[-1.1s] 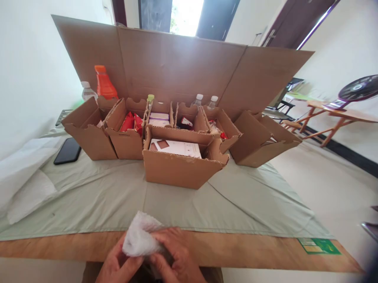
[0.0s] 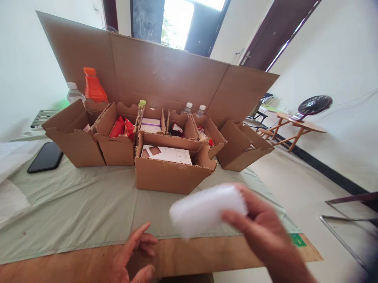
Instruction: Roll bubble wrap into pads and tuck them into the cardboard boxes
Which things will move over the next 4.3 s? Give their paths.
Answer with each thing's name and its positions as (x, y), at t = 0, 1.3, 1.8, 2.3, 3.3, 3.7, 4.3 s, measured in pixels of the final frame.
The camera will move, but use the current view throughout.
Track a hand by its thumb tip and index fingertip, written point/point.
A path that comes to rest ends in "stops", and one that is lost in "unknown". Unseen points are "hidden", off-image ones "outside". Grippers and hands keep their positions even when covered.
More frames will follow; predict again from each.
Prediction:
bubble wrap piece: (208, 210) (196, 155) (196, 159) (200, 161) (208, 187) (270, 219) hidden
cardboard box with white carton: (171, 166) (171, 166) (171, 166) (171, 166) (173, 198) (249, 215) hidden
right hand: (218, 210)/(212, 195) (197, 158)/(197, 155) (198, 161)/(197, 162) (236, 163)/(229, 161) (206, 218)/(209, 200) (262, 245)/(269, 226) unknown

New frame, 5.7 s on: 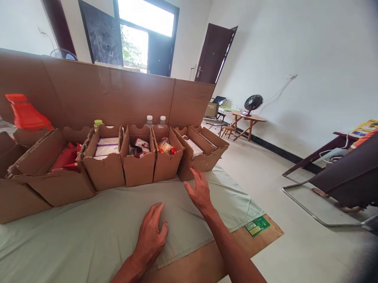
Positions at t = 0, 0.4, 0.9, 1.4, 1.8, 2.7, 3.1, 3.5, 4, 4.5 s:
cardboard box with cracker bag: (167, 155) (167, 155) (170, 160) (223, 220) (177, 218) (142, 178) (132, 185) stops
left hand: (162, 222)/(165, 204) (162, 223)/(165, 204) (149, 205)/(145, 193) (169, 226)/(164, 196) (126, 254)/(118, 223) (107, 226)/(95, 201) outside outside outside outside
right hand: (187, 181)/(188, 168) (188, 174)/(187, 163) (181, 175)/(176, 176) (248, 261)/(245, 238) (204, 240)/(200, 238) (165, 200)/(166, 195) unknown

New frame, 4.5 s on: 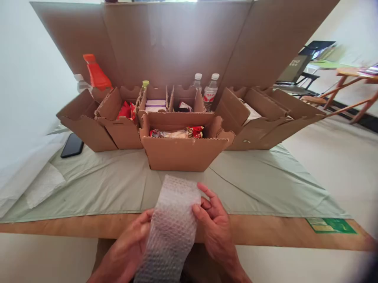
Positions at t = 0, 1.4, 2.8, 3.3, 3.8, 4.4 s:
bubble wrap piece: (170, 228) (184, 207) (178, 204) (179, 206) (175, 223) (177, 222)
left hand: (150, 223)/(163, 216) (170, 219)/(173, 197) (169, 210)/(174, 204) (157, 221)/(157, 209) (172, 228)/(173, 209) (175, 224)/(177, 218)
right hand: (193, 202)/(194, 185) (194, 218)/(191, 201) (198, 219)/(191, 210) (194, 214)/(186, 208) (187, 226)/(181, 226) (191, 228)/(189, 229)

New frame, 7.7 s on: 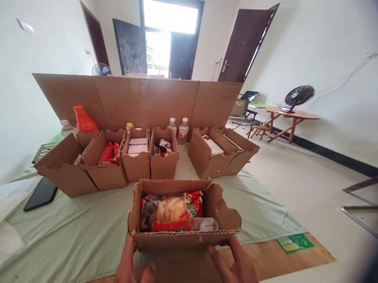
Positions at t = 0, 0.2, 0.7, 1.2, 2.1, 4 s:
cardboard box with cracker bag: (180, 218) (206, 208) (160, 197) (219, 191) (189, 153) (189, 153)
bubble wrap piece: (205, 225) (226, 219) (194, 205) hidden hidden hidden
cardboard box with dark red pouch: (164, 154) (164, 154) (164, 154) (164, 154) (164, 154) (176, 206)
left hand: (145, 249)/(139, 224) (165, 230)/(158, 205) (137, 232)/(120, 211) (192, 194)/(177, 174) (184, 191)/(182, 182) (140, 237)/(133, 218)
right hand: (213, 238)/(215, 237) (231, 240)/(232, 236) (206, 225)/(204, 215) (230, 225)/(236, 214) (188, 196)/(189, 180) (201, 227)/(202, 218)

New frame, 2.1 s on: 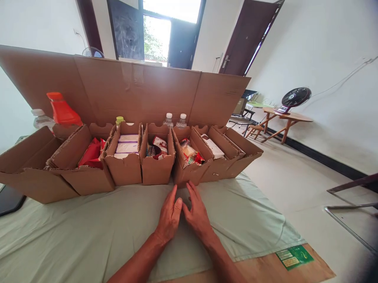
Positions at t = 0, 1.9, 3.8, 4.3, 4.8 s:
cardboard box with dark red pouch: (158, 154) (175, 218) (145, 186) stops
left hand: (180, 198)/(177, 186) (124, 258)/(118, 231) outside unknown
right hand: (183, 202)/(185, 184) (198, 245)/(198, 232) unknown

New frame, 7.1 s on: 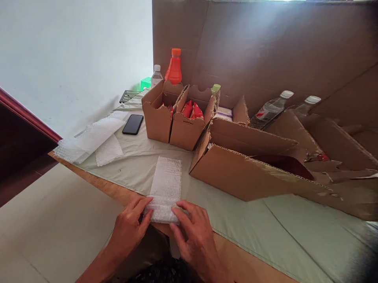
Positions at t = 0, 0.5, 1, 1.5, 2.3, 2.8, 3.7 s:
cardboard box with dark red pouch: (248, 164) (248, 164) (248, 164) (248, 164) (248, 164) (250, 165) (245, 171)
bubble wrap piece: (165, 193) (166, 197) (164, 207) (173, 232) (210, 240) outside (237, 174)
left hand: (150, 208)/(154, 200) (152, 207)/(155, 199) (158, 226)/(162, 211) (170, 229)/(173, 215) unknown
right hand: (175, 220)/(169, 208) (178, 215)/(172, 205) (170, 221)/(166, 212) (190, 229)/(182, 221) (221, 252)/(215, 227) outside (273, 179)/(263, 179)

